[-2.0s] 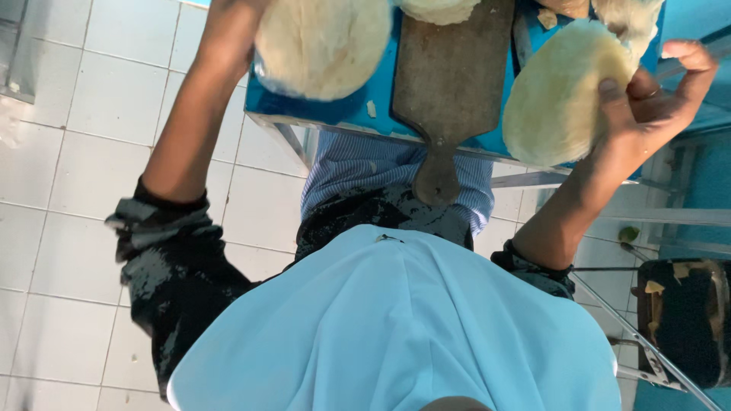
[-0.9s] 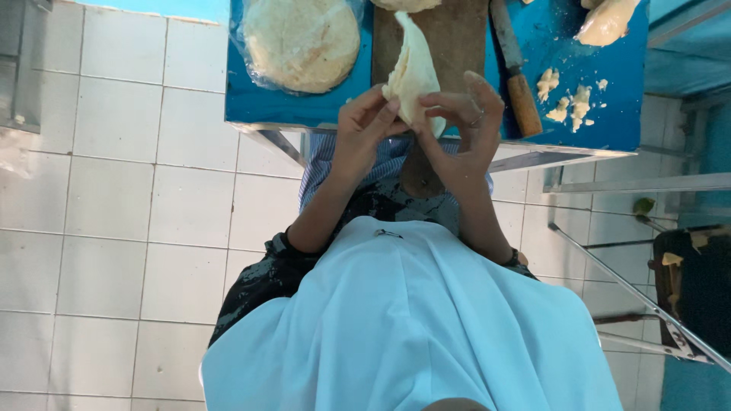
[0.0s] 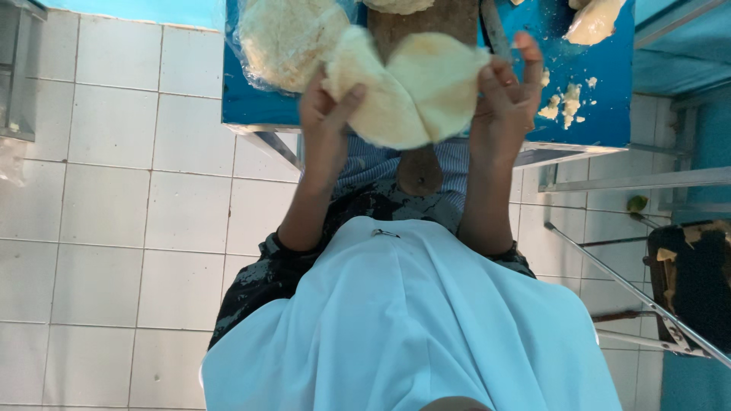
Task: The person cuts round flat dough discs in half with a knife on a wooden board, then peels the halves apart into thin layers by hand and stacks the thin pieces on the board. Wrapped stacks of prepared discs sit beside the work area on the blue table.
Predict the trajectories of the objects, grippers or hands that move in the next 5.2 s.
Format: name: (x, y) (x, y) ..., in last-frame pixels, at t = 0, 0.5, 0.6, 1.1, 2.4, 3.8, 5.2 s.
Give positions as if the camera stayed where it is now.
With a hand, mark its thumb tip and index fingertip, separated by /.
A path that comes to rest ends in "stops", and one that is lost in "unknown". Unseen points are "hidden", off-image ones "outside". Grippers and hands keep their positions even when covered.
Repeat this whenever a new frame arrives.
thin round dough sheet: (441, 82) (507, 97) (485, 97) (458, 60) (424, 101) (418, 123) (458, 82)
thin round dough sheet: (372, 94) (319, 43) (328, 42) (336, 46) stops
left hand: (357, 90)/(347, 61) (300, 13)/outside (305, 3)/outside (445, 101)/(434, 83) (420, 115)/(420, 108) (406, 98)/(403, 101) (315, 49)/(320, 47)
right hand: (486, 72)/(526, 39) (543, 63)/(586, 37) (535, 62)/(578, 31) (474, 76)/(515, 46) (439, 112)/(480, 73) (438, 114)/(478, 64) (506, 73)/(548, 49)

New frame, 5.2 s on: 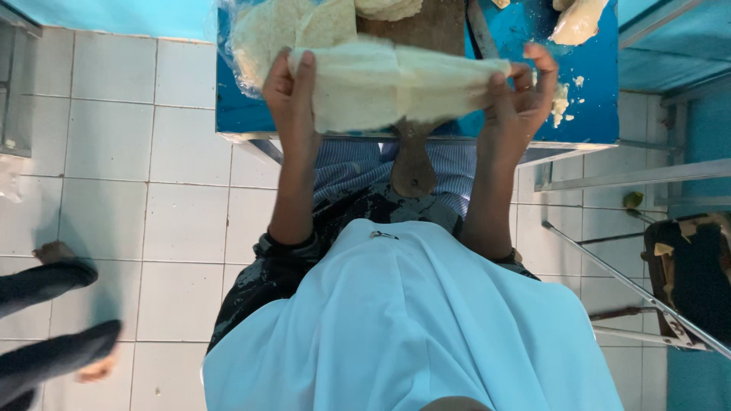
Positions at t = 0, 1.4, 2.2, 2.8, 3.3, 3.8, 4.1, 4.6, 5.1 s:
thin round dough sheet: (448, 85) (412, 77) (417, 107) (417, 107) (417, 107) hidden hidden hidden hidden
thin round dough sheet: (348, 87) (290, 48) (383, 84) (428, 43) (416, 64) stops
thin round dough sheet: (329, 23) (329, 23) (329, 23) (329, 23) (329, 23) (335, 52) (347, 59) (371, 52) (392, 76)
left hand: (307, 57)/(312, 55) (376, 35)/(374, 16) (367, 80)/(355, 64) (406, 15)/(396, 2) (376, 104)/(383, 91) (320, 42)/(295, 23) (331, 29)/(321, 29) (396, 89)/(381, 76) (367, 75)/(370, 69)
right hand: (495, 75)/(536, 50) (437, 40)/outside (396, 68)/(402, 24) (469, 19)/outside (445, 105)/(446, 90) (459, 121)/(452, 104) (427, 103)/(436, 71) (397, 88)/(426, 41) (402, 86)/(435, 36)

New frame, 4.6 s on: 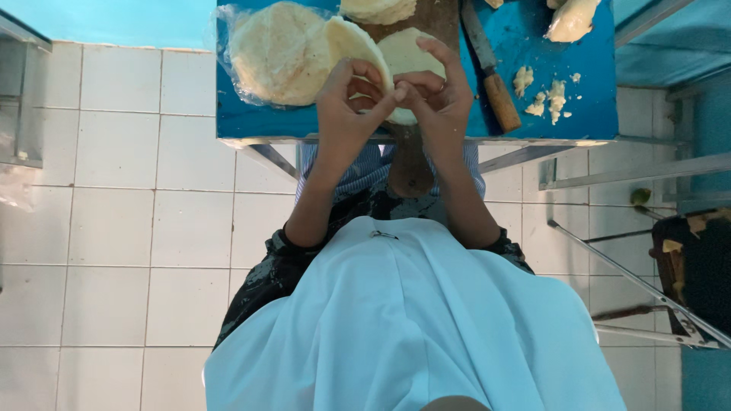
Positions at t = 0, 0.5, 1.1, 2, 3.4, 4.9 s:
thin round dough sheet: (361, 55) (385, 76) (407, 76) (543, 104) (417, 117) (417, 125)
thin round dough sheet: hidden hidden (361, 78) (303, 58) (299, 48) (299, 48)
left hand: (395, 91)/(379, 79) (366, 79)/(369, 73) (311, 67)/(318, 63) (276, 11)/(272, 10) (412, 120)/(414, 109) (411, 116)/(415, 118)
right hand: (396, 90)/(423, 43) (400, 88)/(432, 38) (466, 71)/(490, 37) (595, 89)/(630, 74) (420, 124)/(456, 80) (423, 124)/(456, 76)

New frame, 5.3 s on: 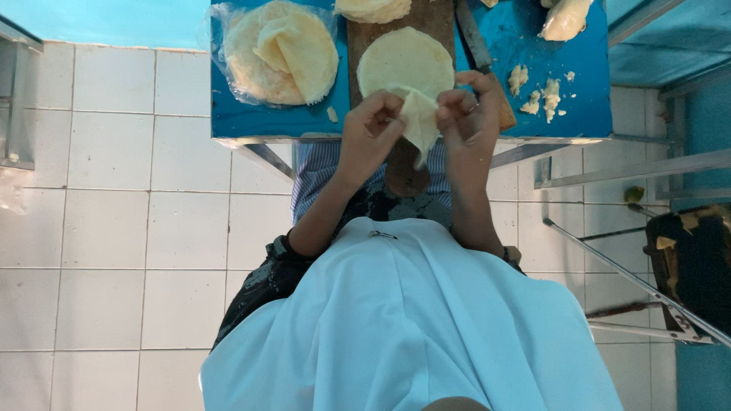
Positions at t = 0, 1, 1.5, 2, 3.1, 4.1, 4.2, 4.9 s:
thin round dough sheet: (419, 121) (438, 105) (547, 97) (432, 143) (404, 91) (404, 91) (404, 91) hidden
thin round dough sheet: hidden (369, 107) (305, 72) (298, 76) (312, 85) (407, 56) (406, 58) (412, 46)
left hand: (403, 119)/(401, 115) (324, 111)/(321, 97) (287, 46)/(283, 24) (413, 148)/(414, 121) (303, 70)/(293, 54) (372, 78)/(378, 60) (367, 94)/(375, 83) (284, 44)/(270, 28)
right hand: (436, 107)/(462, 81) (473, 106)/(518, 61) (541, 89)/(611, 54) (456, 124)/(487, 66) (422, 57)/(437, 10) (434, 89)/(439, 65) (435, 99)/(432, 81) (451, 111)/(440, 95)

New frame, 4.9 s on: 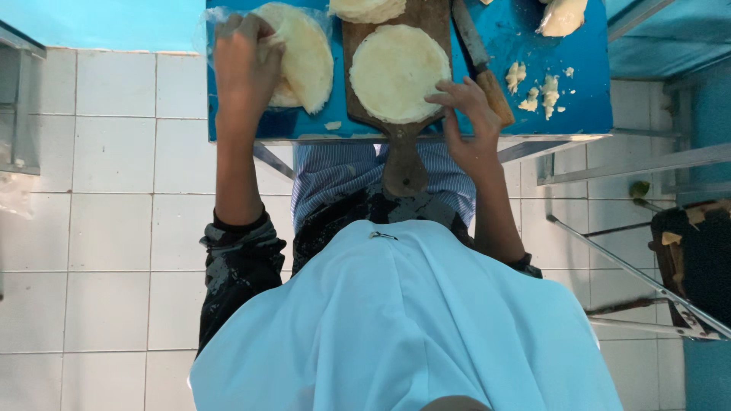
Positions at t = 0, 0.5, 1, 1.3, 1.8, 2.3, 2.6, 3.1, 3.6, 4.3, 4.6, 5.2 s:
thin round dough sheet: (299, 63) (381, 102) (402, 89) (409, 92) (401, 86) (398, 96) (406, 100) (455, 66) (431, 106) (403, 94) (401, 77) (388, 69)
thin round dough sheet: hidden hidden hidden hidden hidden hidden (373, 91) (334, 76) (288, 47) (288, 47) (288, 47) (303, 52)
left hand: (282, 45)/(268, 30) (378, 73)/(373, 59) (406, 68)/(386, 62) (407, 90)/(398, 82) (360, 80)/(360, 70) (400, 95)/(373, 55) (367, 95)/(347, 54) (290, 64)/(275, 36) (361, 76)/(349, 33) (391, 58)/(388, 45) (381, 45)/(381, 31) (329, 21)/(327, 6)
right hand: (450, 109)/(439, 93) (429, 107)/(434, 48) (426, 96)/(460, 49) (432, 93)/(456, 51) (457, 81)/(477, 51) (412, 104)/(454, 50) (446, 94)/(482, 40) (509, 56)/outside (463, 90)/(487, 25) (447, 70)/(463, 14) (435, 53)/outside (429, 58)/(426, 6)

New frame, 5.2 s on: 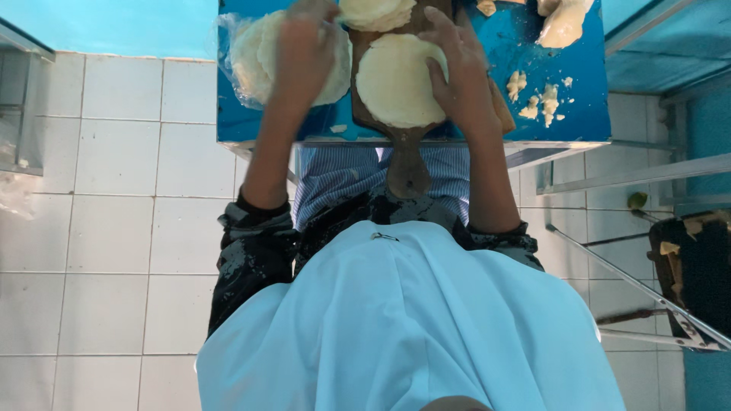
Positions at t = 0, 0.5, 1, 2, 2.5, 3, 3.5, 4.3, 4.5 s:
thin round dough sheet: (308, 59) (317, 64) (429, 131) (411, 82) (404, 80) (405, 80) (417, 77) (415, 87) (416, 86)
knife with wooden handle: (498, 103) (498, 103) (498, 103) (484, 76) (488, 72) (514, 54) (466, 28) (479, 37) (498, 42)
left hand: (334, 30)/(333, 16) (305, 32)/(300, 25) (441, 105)/(428, 69) (386, 73)/(374, 45) (402, 62)/(392, 25) (414, 61)/(406, 38) (406, 78)/(398, 46) (386, 71)/(380, 37) (385, 79)/(378, 45)
right hand: (431, 67)/(429, 17) (405, 73)/(418, 21) (451, 80)/(482, 21) (481, 106)/(508, 71) (494, 105)/(522, 62) (469, 84)/(491, 76) (433, 65)/(451, 26) (448, 67)/(470, 48) (470, 67)/(502, 59)

